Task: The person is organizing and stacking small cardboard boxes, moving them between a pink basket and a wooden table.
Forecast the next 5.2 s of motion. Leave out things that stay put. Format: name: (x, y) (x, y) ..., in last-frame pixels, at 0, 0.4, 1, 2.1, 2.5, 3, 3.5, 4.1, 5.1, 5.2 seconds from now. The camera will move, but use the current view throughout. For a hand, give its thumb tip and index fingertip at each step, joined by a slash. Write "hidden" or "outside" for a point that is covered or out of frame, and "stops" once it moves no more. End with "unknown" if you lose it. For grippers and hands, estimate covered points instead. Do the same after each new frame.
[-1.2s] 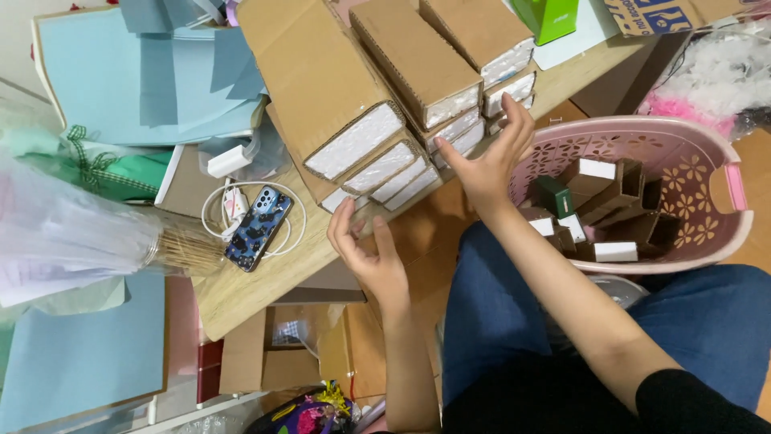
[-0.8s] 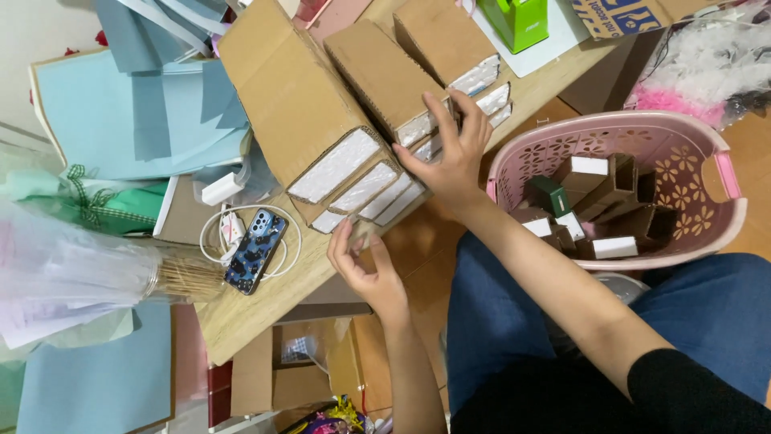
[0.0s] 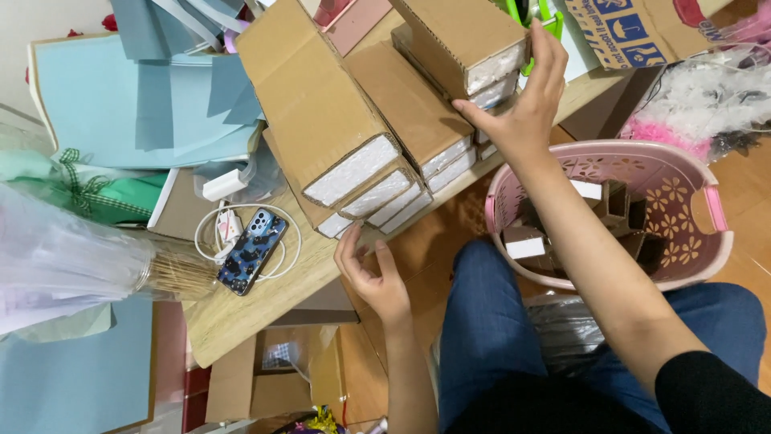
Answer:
narrow cardboard box with white end: (460, 34) (460, 17) stops
large cardboard box with white end: (313, 102) (313, 102) (324, 87) (304, 301) (626, 94) outside (617, 36) stops
large cardboard box with white end: (603, 257) (603, 257) (603, 257) (603, 257) (603, 257) (603, 257) (603, 257) (579, 270) (570, 125) (385, 123)
left hand: (380, 244)/(359, 227) (379, 240)/(353, 226) (307, 210)/(284, 154) (377, 412)/(310, 388) (586, 263)/(558, 192) (623, 171)/(623, 137) (553, 221)/(551, 215) (533, 256)/(527, 251) (386, 232)/(384, 207) (304, 205)/(297, 167)
right hand: (449, 96)/(532, 25) (496, 98)/(564, 43) (397, 125)/(392, 83) (401, 375)/(384, 308) (689, 202)/(710, 153) (688, 4)/outside (701, 163)/(700, 164) (568, 291)/(606, 261) (494, 203)/(621, 131) (399, 202)/(481, 127)

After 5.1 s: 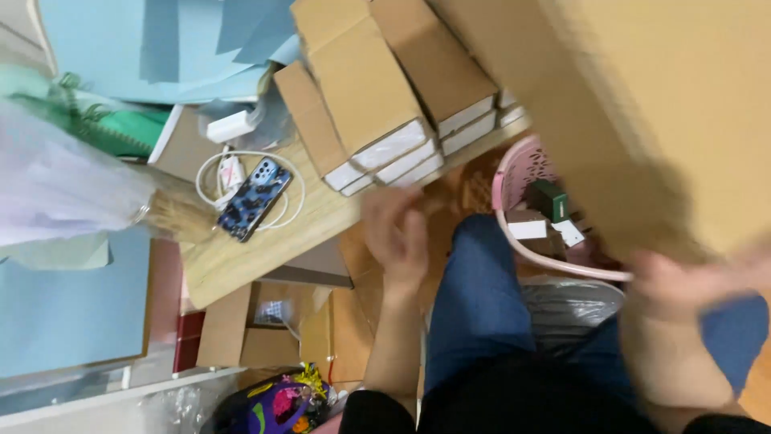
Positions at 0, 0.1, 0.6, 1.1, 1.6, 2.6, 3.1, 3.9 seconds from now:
large cardboard box with white end: (651, 121) (442, 97) (352, 102) (371, 98) (358, 83) stops
small green box: (548, 199) (548, 199) (548, 199) (548, 199) (548, 199) (548, 199) (556, 206) (578, 224)
left hand: (419, 213)/(420, 187) (338, 175)/(334, 135) (309, 129)/(309, 98) (318, 126)/(317, 98) (306, 149)/(316, 112) (494, 229)/(514, 229) (478, 239)/(507, 241) (566, 239)/(542, 210)
right hand: (541, 196)/(713, 133) (441, 183)/(551, 111) (428, 101)/(413, 67) (429, 82)/(409, 62) (451, 96)/(432, 76) (561, 252)/(577, 255) (562, 203)/(575, 207) (603, 255)/(599, 235)

